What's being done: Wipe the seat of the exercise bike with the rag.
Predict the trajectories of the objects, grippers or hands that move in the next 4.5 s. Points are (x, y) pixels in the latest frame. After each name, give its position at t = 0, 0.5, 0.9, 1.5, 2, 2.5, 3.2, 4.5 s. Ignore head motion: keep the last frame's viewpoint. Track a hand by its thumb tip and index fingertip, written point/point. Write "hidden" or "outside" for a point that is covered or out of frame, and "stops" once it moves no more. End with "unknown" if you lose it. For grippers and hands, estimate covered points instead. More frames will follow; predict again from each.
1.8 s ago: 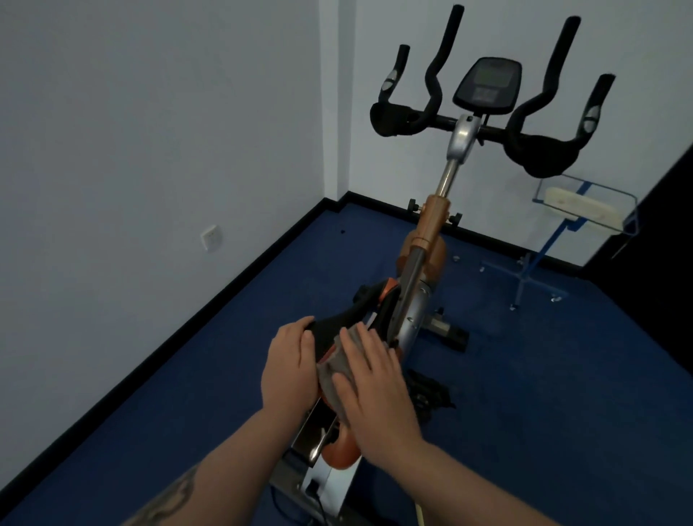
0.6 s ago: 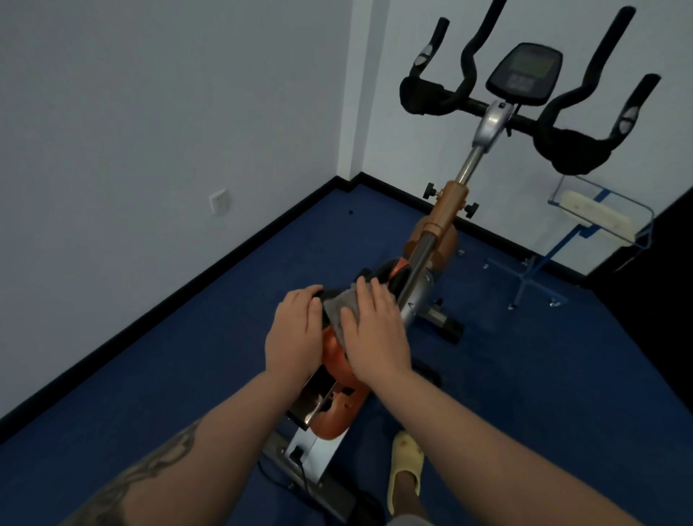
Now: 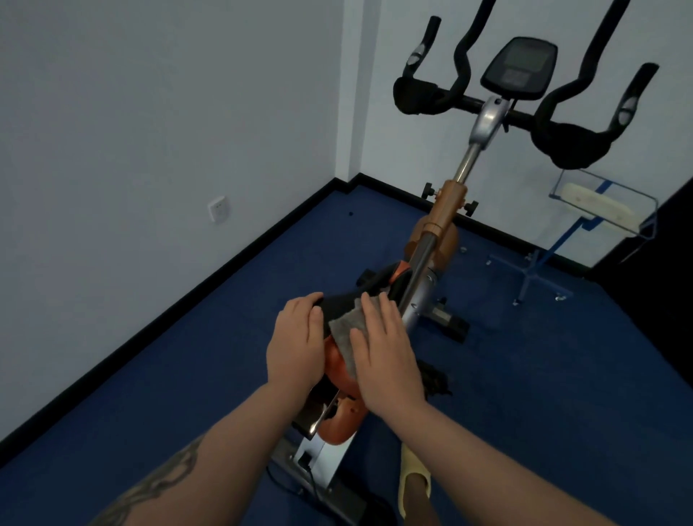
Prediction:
grey rag: (351, 328) (360, 322) (362, 336) (354, 300) (349, 302) (354, 301) (368, 321) (377, 313)
right hand: (356, 325)/(365, 290) (365, 319)/(381, 286) (364, 336)/(386, 298) (356, 296)/(370, 268) (351, 300)/(364, 271) (357, 301)/(370, 271) (369, 317)/(402, 292) (378, 309)/(406, 294)

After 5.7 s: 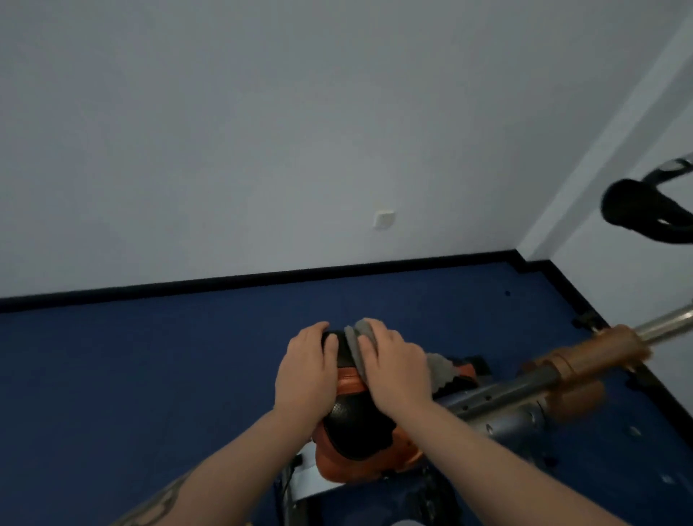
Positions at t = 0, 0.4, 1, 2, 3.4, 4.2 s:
grey rag: (374, 349) (365, 342) (314, 358) (346, 343) (381, 371) (350, 375)
left hand: (331, 333)/(326, 318) (324, 356)/(314, 328) (330, 398)/(311, 366) (327, 397)/(305, 359) (336, 352)/(330, 322) (320, 333)/(340, 328)
right hand: (362, 334)/(363, 322) (359, 322)/(358, 334) (303, 368)/(293, 350) (343, 337)/(336, 323) (370, 382)/(366, 342) (338, 385)/(354, 347)

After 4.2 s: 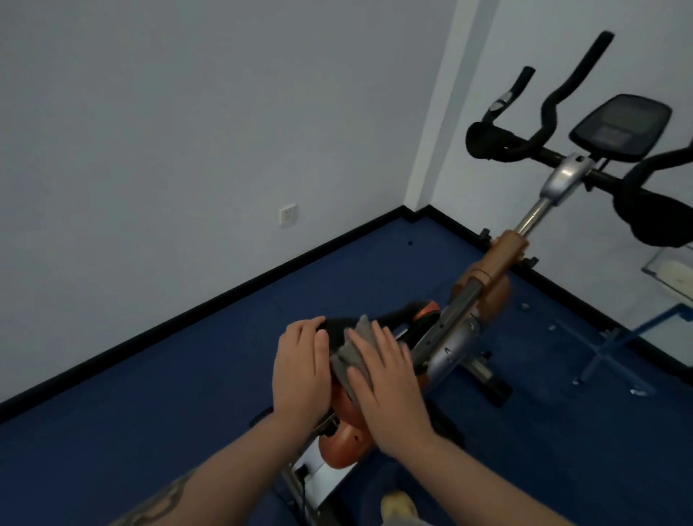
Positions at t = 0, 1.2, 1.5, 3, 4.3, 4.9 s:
grey rag: (356, 351) (374, 334) (365, 337) (373, 335) (365, 325) (367, 338)
left hand: (314, 328)/(324, 318) (323, 314)/(336, 311) (322, 313)/(337, 311) (328, 321)/(336, 310) stops
right hand: (351, 364)/(348, 326) (369, 333)/(406, 308) (364, 335)/(369, 302) (368, 337)/(382, 308) (360, 325)/(367, 304) (369, 338)/(377, 311)

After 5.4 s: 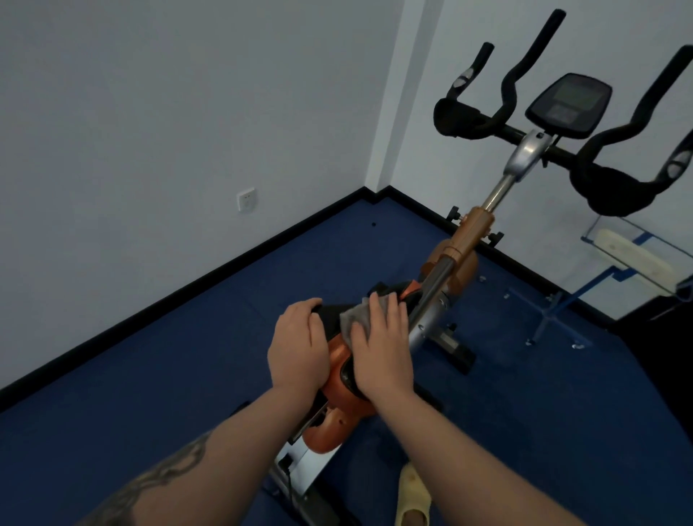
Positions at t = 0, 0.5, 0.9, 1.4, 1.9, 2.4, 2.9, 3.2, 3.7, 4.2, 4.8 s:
grey rag: (363, 318) (366, 322) (359, 322) (367, 315) (377, 327) (382, 303) (373, 310) (367, 303) (340, 315) (330, 336) (320, 337)
left hand: (310, 312)/(320, 299) (310, 312)/(319, 299) (309, 313)/(319, 298) (311, 313)/(318, 299) (312, 314)/(320, 299) (312, 313)/(322, 298) (312, 314)/(324, 299) (303, 314)/(298, 304) (317, 356)/(290, 340) (314, 371)/(292, 354) (314, 371)/(293, 353)
right hand: (356, 320)/(376, 289) (363, 324)/(365, 300) (361, 302)/(361, 291) (365, 310)/(377, 287) (368, 323)/(410, 310) (374, 301)/(410, 283) (347, 298)/(338, 295) (360, 279)/(366, 298) (323, 289)/(322, 306) (313, 322)/(291, 310) (314, 339)/(287, 337)

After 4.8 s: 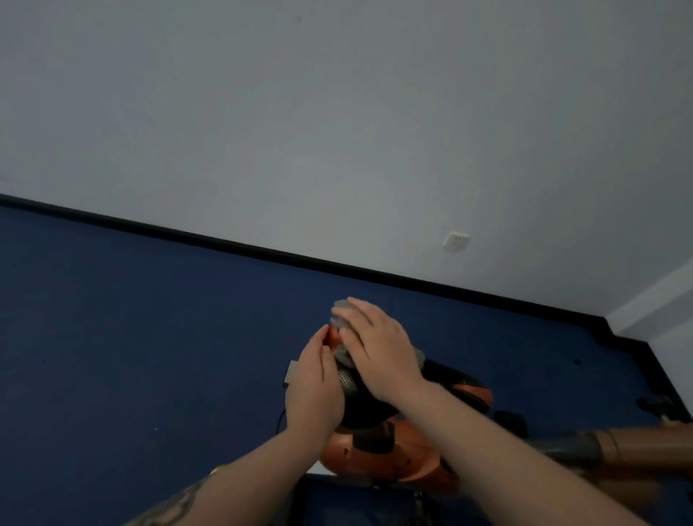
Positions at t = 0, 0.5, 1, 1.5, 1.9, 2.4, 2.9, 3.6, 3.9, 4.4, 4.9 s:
grey rag: (353, 331) (339, 336) (341, 323) (357, 324) (399, 351) (438, 373) (383, 358) (395, 369) (376, 363) (387, 368) (361, 371)
left hand: (325, 343)/(329, 323) (352, 362)/(332, 341) (362, 378)/(333, 344) (361, 387)/(330, 316) (343, 343)/(354, 303) (372, 331)/(393, 320) (360, 323)/(389, 321) (368, 324)/(394, 318) (371, 323)/(394, 314) (370, 324)/(395, 316) (371, 332)/(398, 328)
right hand: (345, 325)/(335, 308) (309, 329)/(313, 338) (317, 313)/(319, 326) (351, 296)/(347, 308) (396, 320)/(396, 322) (455, 350)/(465, 353) (357, 335)/(385, 328) (394, 350)/(433, 357) (362, 349)/(397, 341) (392, 348)/(423, 340) (364, 366)/(399, 367)

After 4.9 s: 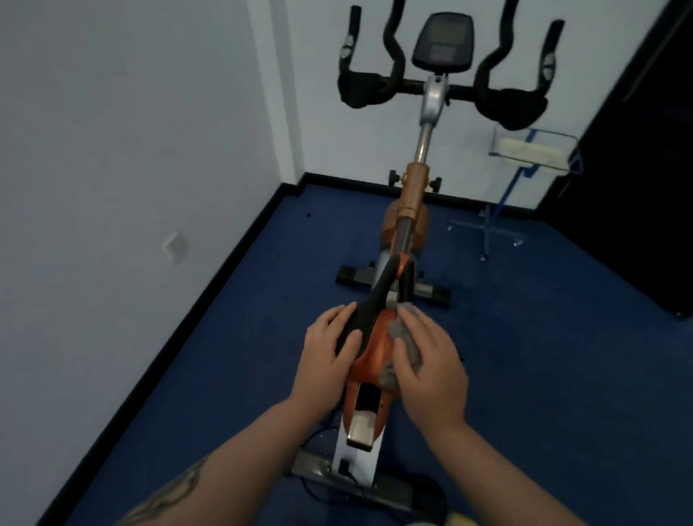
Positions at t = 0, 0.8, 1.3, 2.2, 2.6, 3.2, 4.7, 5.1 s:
grey rag: (402, 343) (403, 356) (416, 362) (399, 321) (385, 319) (396, 321) (377, 283) (382, 284)
left hand: (355, 329)/(355, 301) (347, 333)/(356, 303) (350, 331)/(356, 302) (338, 315)/(344, 302) (334, 312)/(341, 306) (334, 311)/(344, 307) (334, 313)/(342, 304) (347, 329)/(331, 318)
right hand: (400, 338)/(403, 306) (371, 363)/(380, 337) (414, 363)/(417, 335) (371, 331)/(376, 295) (376, 315)/(370, 285) (392, 323)/(389, 305) (374, 264)/(371, 269) (376, 265)/(378, 275)

